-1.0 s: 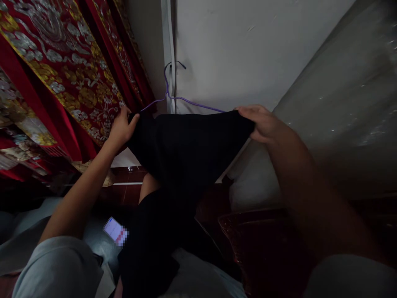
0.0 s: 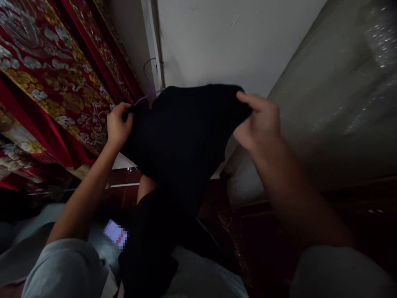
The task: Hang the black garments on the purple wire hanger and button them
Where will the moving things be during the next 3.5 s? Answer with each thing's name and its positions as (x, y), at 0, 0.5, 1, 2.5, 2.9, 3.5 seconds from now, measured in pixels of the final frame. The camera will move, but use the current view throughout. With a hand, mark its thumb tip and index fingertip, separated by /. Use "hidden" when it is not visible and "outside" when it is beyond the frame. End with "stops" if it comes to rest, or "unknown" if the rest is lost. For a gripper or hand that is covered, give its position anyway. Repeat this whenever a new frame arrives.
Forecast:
black garment: (180, 141) (146, 184) (158, 157) (159, 152) (161, 150) (165, 148)
purple wire hanger: (153, 96) (120, 145) (178, 100) (161, 107) stops
left hand: (132, 116)/(133, 112) (142, 125)/(134, 132) (128, 141)/(143, 139) (154, 196)/(156, 189) (160, 197)/(161, 196) (176, 187)/(174, 179)
right hand: (236, 95)/(222, 101) (172, 158)/(166, 132) (198, 144)/(213, 109) (179, 168)/(181, 163) (172, 176)/(172, 175) (177, 184)/(177, 190)

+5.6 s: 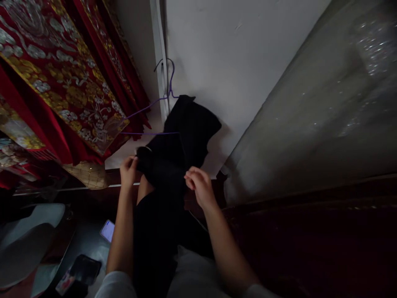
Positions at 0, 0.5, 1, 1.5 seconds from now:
black garment: (177, 153) (174, 193) (173, 164) (173, 162)
purple wire hanger: (170, 101) (170, 101) (170, 101) (185, 96)
left hand: (136, 153)/(137, 157) (186, 169)/(191, 169) (148, 167)/(145, 167) (139, 144)/(142, 145)
right hand: (185, 168)/(187, 177) (174, 176)/(173, 176) (183, 127)/(179, 124) (193, 129)/(197, 132)

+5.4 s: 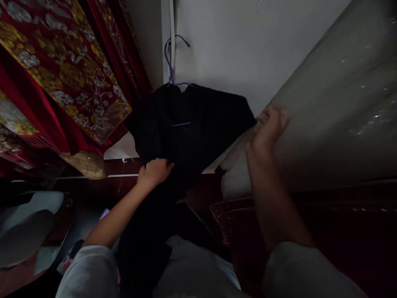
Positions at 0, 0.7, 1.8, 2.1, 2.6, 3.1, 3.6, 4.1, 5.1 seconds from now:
black garment: (180, 132) (171, 129) (174, 130) (173, 129) (172, 129) (174, 127) stops
left hand: (173, 164)/(167, 166) (176, 171)/(169, 156) (179, 176)/(181, 177) (180, 176)/(182, 176) (183, 179)/(181, 179) (179, 179)/(182, 179) (181, 180)/(183, 179) (182, 181)/(178, 183) (174, 174)/(174, 179)
right hand: (267, 110)/(264, 101) (180, 174)/(185, 165) (182, 176)/(190, 166) (183, 176)/(189, 166) (185, 179)/(186, 167) (184, 177)/(190, 169) (184, 178)/(192, 171) stops

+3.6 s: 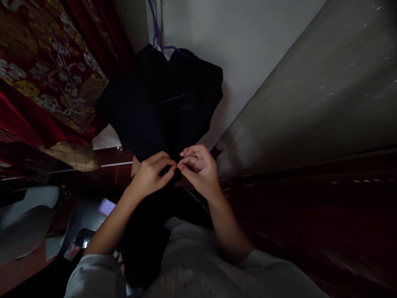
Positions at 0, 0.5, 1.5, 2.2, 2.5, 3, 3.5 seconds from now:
black garment: (163, 108) (162, 107) (165, 107) (158, 112) (157, 114) (162, 110) (160, 112)
left hand: (175, 167)/(178, 166) (177, 168)/(173, 170) (167, 162)/(168, 167) (175, 165)/(175, 172) (187, 180)/(188, 179) (174, 159)/(172, 155) (173, 158)/(173, 160)
right hand: (179, 165)/(187, 157) (180, 167)/(183, 159) (177, 167)/(185, 158) (169, 133)/(172, 145) (167, 141)/(168, 149) (169, 150)/(176, 159) (168, 116)/(174, 126)

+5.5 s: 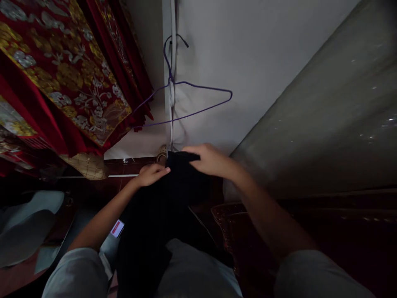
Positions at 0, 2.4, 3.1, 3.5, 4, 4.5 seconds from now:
black garment: (179, 186) (163, 174) (165, 129) (163, 126) (164, 135) (161, 141)
purple wire hanger: (175, 93) (126, 132) (203, 62) (186, 58) (172, 72) (179, 83)
left hand: (170, 168)/(165, 175) (135, 114)/(138, 113) (120, 118)/(140, 127) (152, 152)/(148, 146) (134, 153)/(133, 148) (143, 172)/(145, 173)
right hand: (184, 163)/(182, 163) (225, 133)/(192, 134) (213, 112)/(232, 89) (203, 114)/(218, 77) (208, 123)/(212, 80) (170, 168)/(172, 174)

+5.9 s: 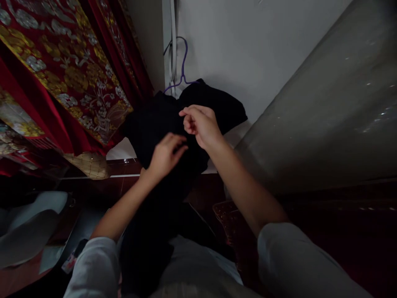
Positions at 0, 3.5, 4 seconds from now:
black garment: (177, 132) (182, 142) (183, 138)
purple wire hanger: (183, 83) (175, 81) (177, 78)
left hand: (186, 147)/(186, 141) (145, 94)/(144, 97) (150, 91)/(148, 89)
right hand: (181, 102)/(182, 114) (232, 103)/(231, 108) unknown

